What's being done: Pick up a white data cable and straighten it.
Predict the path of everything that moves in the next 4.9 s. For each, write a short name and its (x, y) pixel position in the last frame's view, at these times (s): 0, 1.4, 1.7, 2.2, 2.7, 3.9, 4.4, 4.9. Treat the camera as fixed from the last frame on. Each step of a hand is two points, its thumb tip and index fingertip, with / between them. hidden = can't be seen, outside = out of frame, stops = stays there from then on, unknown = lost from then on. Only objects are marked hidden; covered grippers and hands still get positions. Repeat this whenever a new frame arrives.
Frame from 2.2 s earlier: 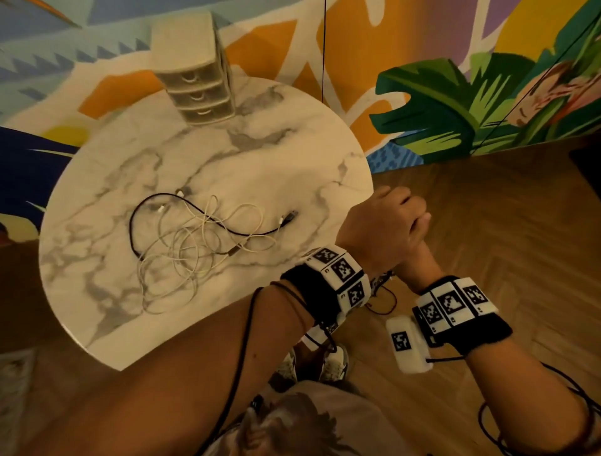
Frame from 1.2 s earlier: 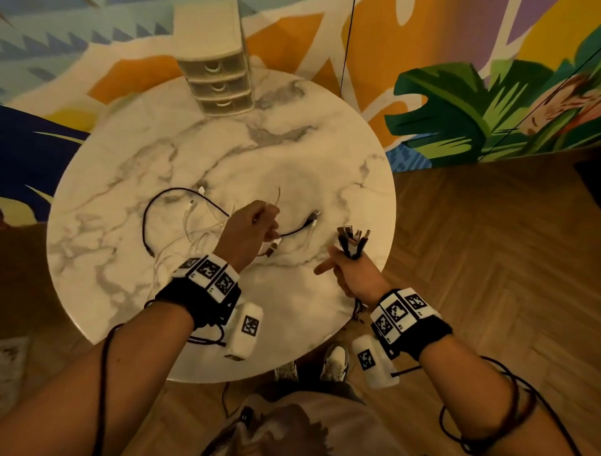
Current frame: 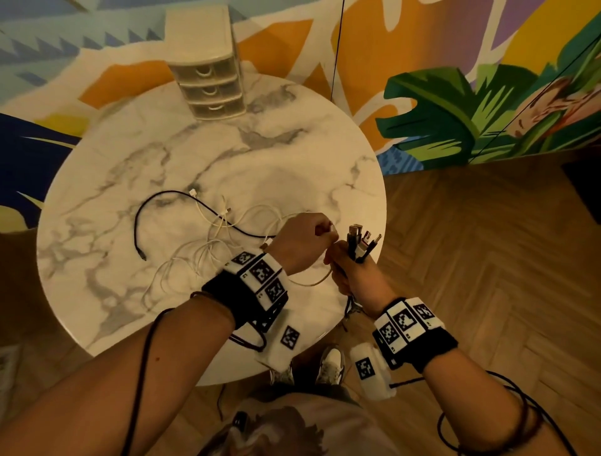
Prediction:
bundle of black and white cables: (360, 246) (354, 212) (391, 204) (480, 199) (506, 203) (429, 179) (494, 178) (432, 196)
white data cable: (211, 259) (306, 236) (315, 254) (312, 227) (348, 254) (337, 226) (312, 189) (344, 197)
left hand: (336, 231)/(335, 239) (301, 201)/(284, 204) (289, 221)/(281, 219) (168, 261)/(164, 250) (283, 249)/(284, 261) (269, 222)/(268, 235) (206, 182)/(202, 188) (294, 186)/(285, 199)
right hand: (331, 244)/(330, 263) (322, 201)/(313, 220) (358, 194)/(334, 218) (462, 163)/(444, 194) (491, 170)/(470, 199) (399, 165)/(368, 187) (475, 145)/(427, 164) (405, 181)/(368, 206)

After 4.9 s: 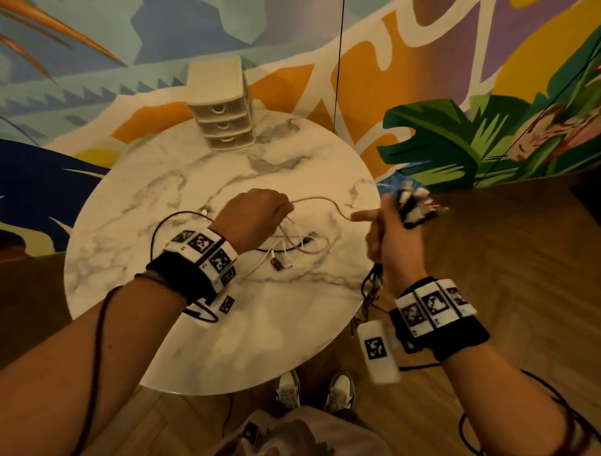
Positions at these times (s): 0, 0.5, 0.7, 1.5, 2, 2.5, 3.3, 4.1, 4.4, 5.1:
bundle of black and white cables: (411, 207) (381, 203) (403, 196) (416, 201) (413, 213) (419, 214) (436, 223) (493, 229) (509, 224) (567, 235)
white data cable: (317, 199) (336, 230) (318, 202) (324, 209) (286, 222) (293, 236) (356, 249) (386, 232) (365, 178) (459, 218)
left hand: (290, 201)/(283, 213) (321, 221)/(328, 223) (253, 216)/(279, 203) (330, 235)/(320, 253) (186, 205)/(189, 207) (173, 233)/(178, 238) (216, 274)/(230, 248) (316, 195)/(311, 192) (269, 105)/(258, 114) (408, 139)/(400, 169)
right hand: (387, 195)/(356, 217) (351, 199)/(337, 206) (380, 190)/(361, 200) (389, 188)/(369, 207) (391, 203)/(377, 226) (396, 205)/(384, 225) (412, 215)/(403, 231) (462, 217)/(446, 229) (484, 210)/(470, 227) (539, 220)/(524, 234)

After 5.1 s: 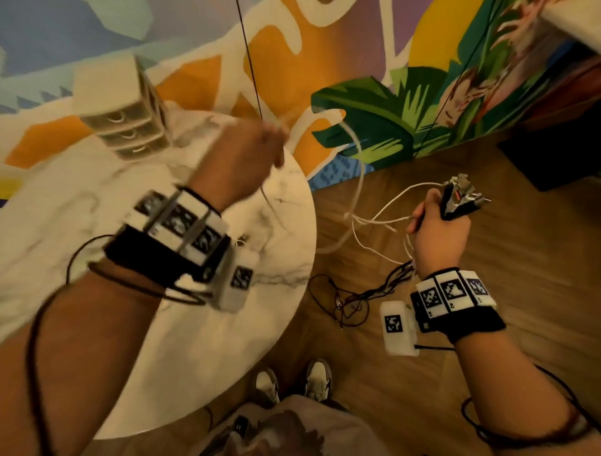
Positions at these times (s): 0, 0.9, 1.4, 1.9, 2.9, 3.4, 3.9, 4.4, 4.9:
bundle of black and white cables: (456, 202) (425, 203) (448, 196) (451, 183) (386, 194) (410, 136) (366, 83) (312, 100) (287, 112)
white data cable: (357, 202) (353, 234) (331, 297) (338, 303) (354, 317) (361, 284) (398, 330) (386, 276) (404, 291)
left hand: (287, 130)/(286, 162) (350, 249)/(342, 261) (323, 304)/(317, 308) (428, 240)/(438, 224) (383, 192)/(356, 204) (431, 131)/(415, 155) (392, 20)/(382, 63) (335, 49)/(333, 70) (305, 83)/(301, 97)
right hand: (434, 190)/(421, 207) (398, 190)/(386, 200) (421, 183)/(413, 184) (418, 156)/(406, 192) (380, 222)/(387, 230) (377, 253)/(397, 262) (383, 300)/(395, 305) (393, 309)/(411, 319) (441, 329)/(450, 328)

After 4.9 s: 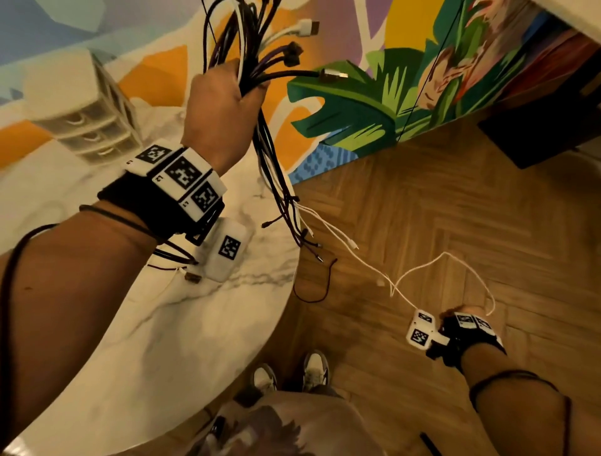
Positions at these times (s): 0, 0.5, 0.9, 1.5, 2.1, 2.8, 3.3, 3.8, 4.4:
bundle of black and white cables: (255, 103) (278, 100) (292, 103) (348, 141) (291, 119) (372, 193) (341, 279) (327, 258) (297, 239)
white data cable: (390, 282) (381, 263) (363, 266) (317, 257) (340, 295) hidden hidden (306, 318) (280, 316)
white data cable: (186, 273) (186, 273) (186, 273) (186, 273) (186, 273) (186, 273) (186, 273) (186, 273) (167, 265)
left hand: (267, 71)/(265, 86) (290, 63)/(293, 81) (303, 69)/(305, 83) (364, 134)/(359, 147) (325, 70)/(308, 102) (365, 231)/(366, 216) (402, 167)/(378, 161) (332, 200)/(328, 201) (227, 336)/(221, 326)
right hand: (430, 315)/(438, 313) (424, 308)/(406, 300) (394, 311)/(394, 315) (316, 184)/(315, 189) (382, 267)/(391, 275) (335, 198)/(320, 227) (326, 214)/(320, 220) (306, 229)/(298, 233) (272, 240)/(261, 269)

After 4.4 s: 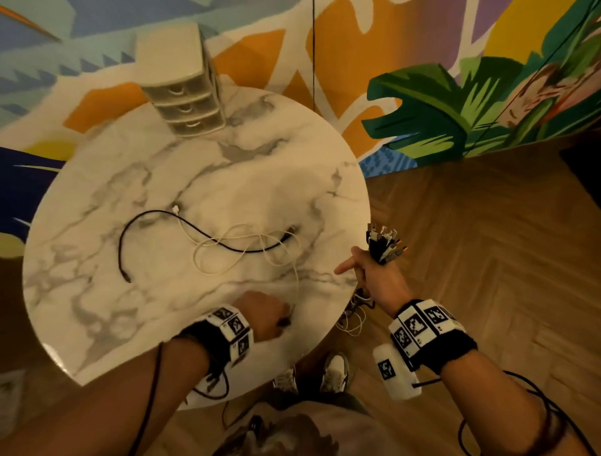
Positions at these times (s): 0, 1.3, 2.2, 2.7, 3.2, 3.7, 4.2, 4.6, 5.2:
bundle of black and white cables: (381, 248) (375, 198) (275, 176) (364, 165) (296, 183) (351, 187) (345, 183) (346, 182) (457, 177)
white data cable: (246, 246) (315, 238) (250, 229) (258, 188) (254, 196) (264, 197) (297, 171) (334, 204) (376, 241)
left hand: (287, 326)/(280, 315) (226, 252)/(225, 255) (255, 185)/(243, 191) (208, 213)/(205, 225) (267, 189)/(257, 193) (215, 181)/(220, 184) (303, 157)/(317, 162) (325, 153)/(349, 154) (369, 240)/(369, 238)
right hand: (355, 244)/(338, 271) (349, 200)/(347, 218) (260, 185)/(266, 204) (343, 164)/(340, 190) (276, 184)/(273, 196) (332, 190)/(341, 217) (308, 181)/(301, 200) (309, 196)/(309, 225) (412, 157)/(422, 207)

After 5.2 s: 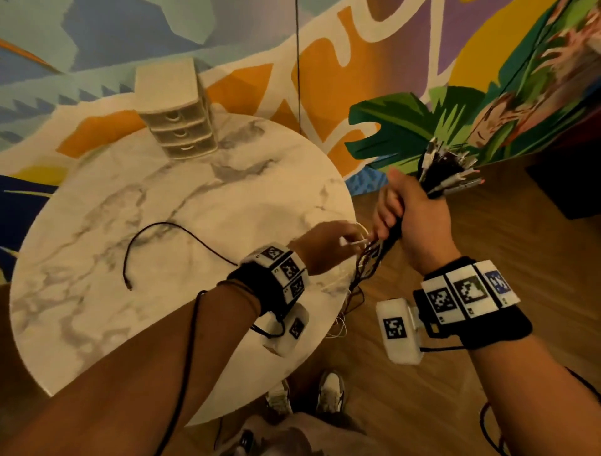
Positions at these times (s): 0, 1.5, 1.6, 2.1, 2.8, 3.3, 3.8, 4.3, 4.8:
bundle of black and white cables: (427, 183) (561, 211) (543, 201) (519, 171) (463, 217) (494, 150) (453, 115) (430, 112) (417, 132)
white data cable: (362, 237) (487, 298) (472, 302) hidden hidden hidden hidden hidden hidden
left hand: (357, 246)/(357, 245) (459, 279)/(456, 247) (508, 269)/(508, 241) (529, 191)/(508, 198) (458, 215)/(431, 225) (522, 132)/(503, 158) (510, 55)/(510, 75) (476, 54)/(469, 72) (440, 118)/(434, 120)
right hand: (389, 168)/(400, 209) (519, 187)/(537, 224) (509, 177)/(531, 216) (412, 247)/(437, 258) (441, 265)/(460, 272) (436, 253)/(451, 270) (420, 262)/(434, 273) (427, 284)/(438, 296) (434, 241)/(454, 252)

